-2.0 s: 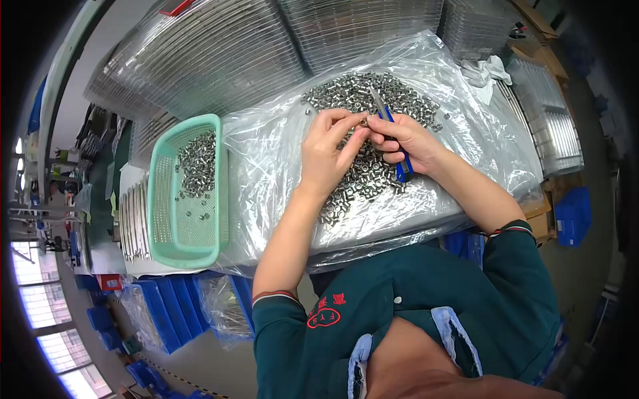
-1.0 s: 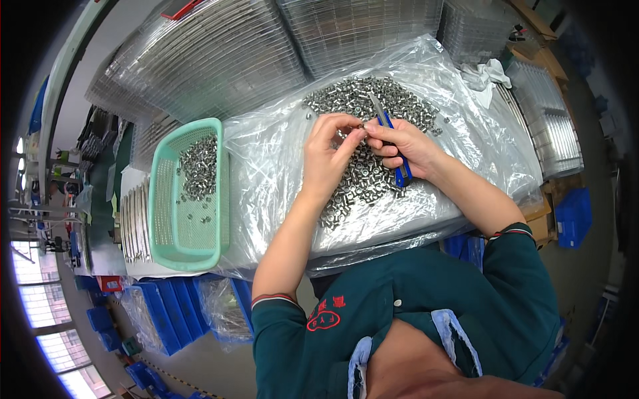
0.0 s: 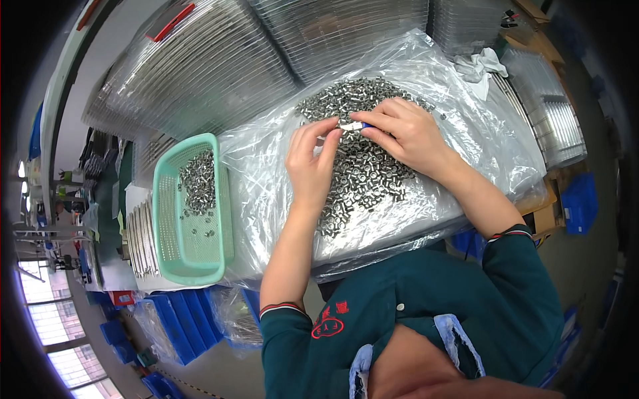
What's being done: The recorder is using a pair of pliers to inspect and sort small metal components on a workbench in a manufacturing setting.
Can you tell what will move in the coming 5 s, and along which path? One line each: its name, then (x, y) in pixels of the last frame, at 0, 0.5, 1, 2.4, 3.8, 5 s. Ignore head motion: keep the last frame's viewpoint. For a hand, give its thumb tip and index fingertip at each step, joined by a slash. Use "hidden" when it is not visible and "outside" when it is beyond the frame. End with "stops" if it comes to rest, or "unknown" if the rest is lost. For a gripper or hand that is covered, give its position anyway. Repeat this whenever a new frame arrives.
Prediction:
blue utility knife: (369, 126) (375, 110) (385, 140) (395, 127) (385, 138) (359, 143)
left hand: (336, 130)/(334, 121) (322, 125)/(327, 113) (345, 137)/(342, 125) (201, 141)/(207, 127) (353, 137)/(340, 103) unknown
right hand: (369, 132)/(359, 115) (375, 115)/(363, 99) (360, 130)/(359, 143) (386, 92)/(367, 115) (363, 121)/(358, 134) (334, 110)/(327, 127)

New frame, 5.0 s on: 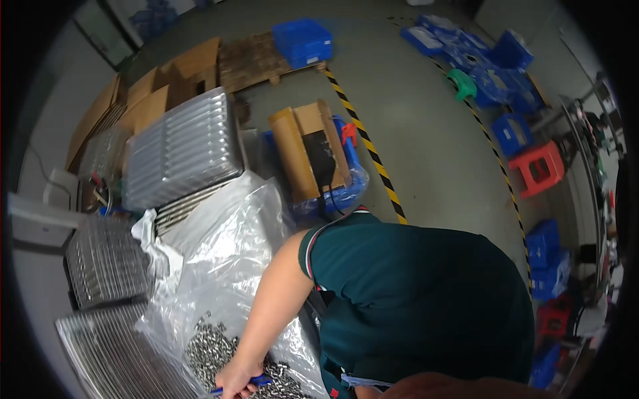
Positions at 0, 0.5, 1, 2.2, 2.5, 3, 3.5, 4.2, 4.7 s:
blue utility knife: (244, 384) (239, 388) (239, 379) (237, 378) (236, 377) (236, 375) (234, 374) (230, 387) (230, 388)
right hand: outside outside (234, 395)/(242, 392) (228, 390)/(239, 386) unknown

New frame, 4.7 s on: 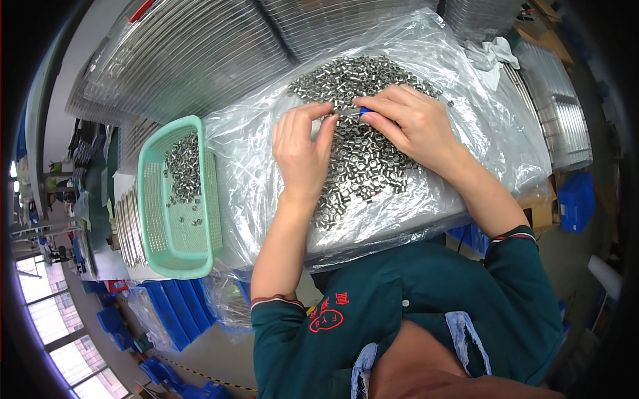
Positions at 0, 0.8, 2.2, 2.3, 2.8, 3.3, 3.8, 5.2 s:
blue utility knife: (367, 112) (394, 105) (389, 124) (389, 124) (399, 110) (402, 105) (401, 112) (391, 123)
small metal ring: (332, 111) (329, 106) (355, 114) (356, 117) hidden hidden hidden hidden
small metal ring: hidden hidden hidden hidden hidden hidden (337, 105) (359, 112)
left hand: (332, 116)/(325, 110) (331, 114)/(324, 100) (354, 126)/(339, 93) (352, 124)/(339, 97) (163, 147)/(171, 129) (314, 111)/(313, 100) (335, 113)/(330, 106) (353, 120)/(351, 106)
right hand: (368, 119)/(366, 104) (389, 86)/(371, 83) (365, 111)/(362, 121) (366, 110)/(363, 122) (378, 89)/(359, 99) (400, 67)/(364, 84) (390, 79)/(368, 90) (369, 104)/(368, 116)

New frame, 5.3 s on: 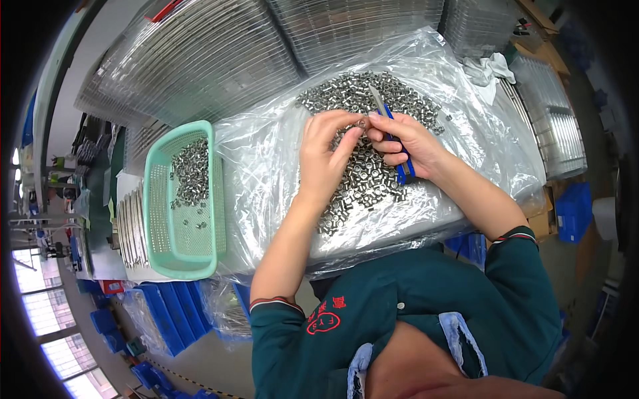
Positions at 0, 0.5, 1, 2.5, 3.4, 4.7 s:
blue utility knife: (392, 136) (391, 135) (393, 135) (392, 136) (392, 136) (378, 118)
small metal ring: (363, 124) (363, 124) (363, 125) (364, 126) (361, 123) (340, 117)
left hand: (356, 132)/(356, 119) (358, 127)/(353, 117) (357, 133)/(355, 118) (362, 135)/(357, 123) (358, 131)/(357, 121) (339, 124)/(335, 114)
right hand: (374, 115)/(373, 127) (370, 118)/(364, 128) (371, 119)/(372, 131) (370, 119)/(370, 132) (369, 123)/(364, 131) (378, 124)/(371, 106)

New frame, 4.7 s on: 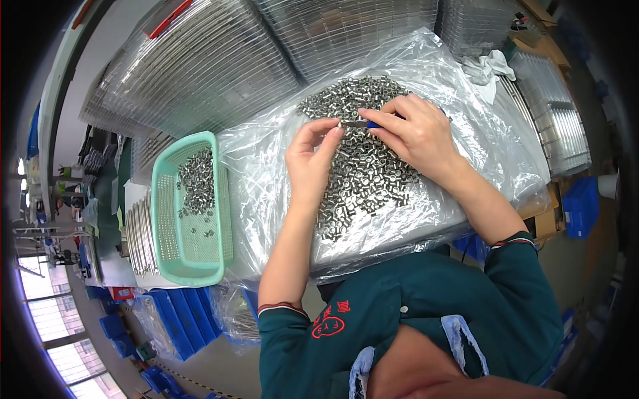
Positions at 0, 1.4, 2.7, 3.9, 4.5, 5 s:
blue utility knife: (377, 124) (393, 137) (391, 140) (402, 124) (400, 125) (394, 128)
small metal ring: (340, 124) (366, 127) (364, 133) hidden hidden hidden
left hand: (340, 131)/(335, 121) (329, 133)/(325, 120) (363, 142)/(354, 129) (194, 148)/(209, 129) (264, 117)/(269, 110) (309, 130)/(308, 122)
right hand: (378, 130)/(370, 112) (373, 121)/(358, 133) (370, 124)/(360, 138) (392, 94)/(371, 111) (392, 93)/(367, 105) (390, 99)/(372, 112)

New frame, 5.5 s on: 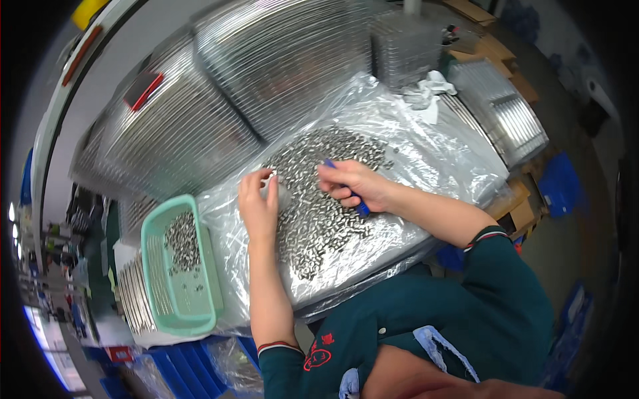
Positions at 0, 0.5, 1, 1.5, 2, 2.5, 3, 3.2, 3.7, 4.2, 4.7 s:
small metal ring: (274, 173) (309, 184) (315, 177) (315, 179) stops
left hand: (274, 179)/(269, 173) (308, 188)/(301, 180) (310, 186)/(301, 176) (315, 187)/(307, 180) (314, 185)/(306, 178) (314, 187)/(306, 181) (316, 186)/(308, 178) (318, 186)/(310, 178) (315, 186)/(306, 179) (313, 189)/(305, 180) (319, 189)/(311, 179)

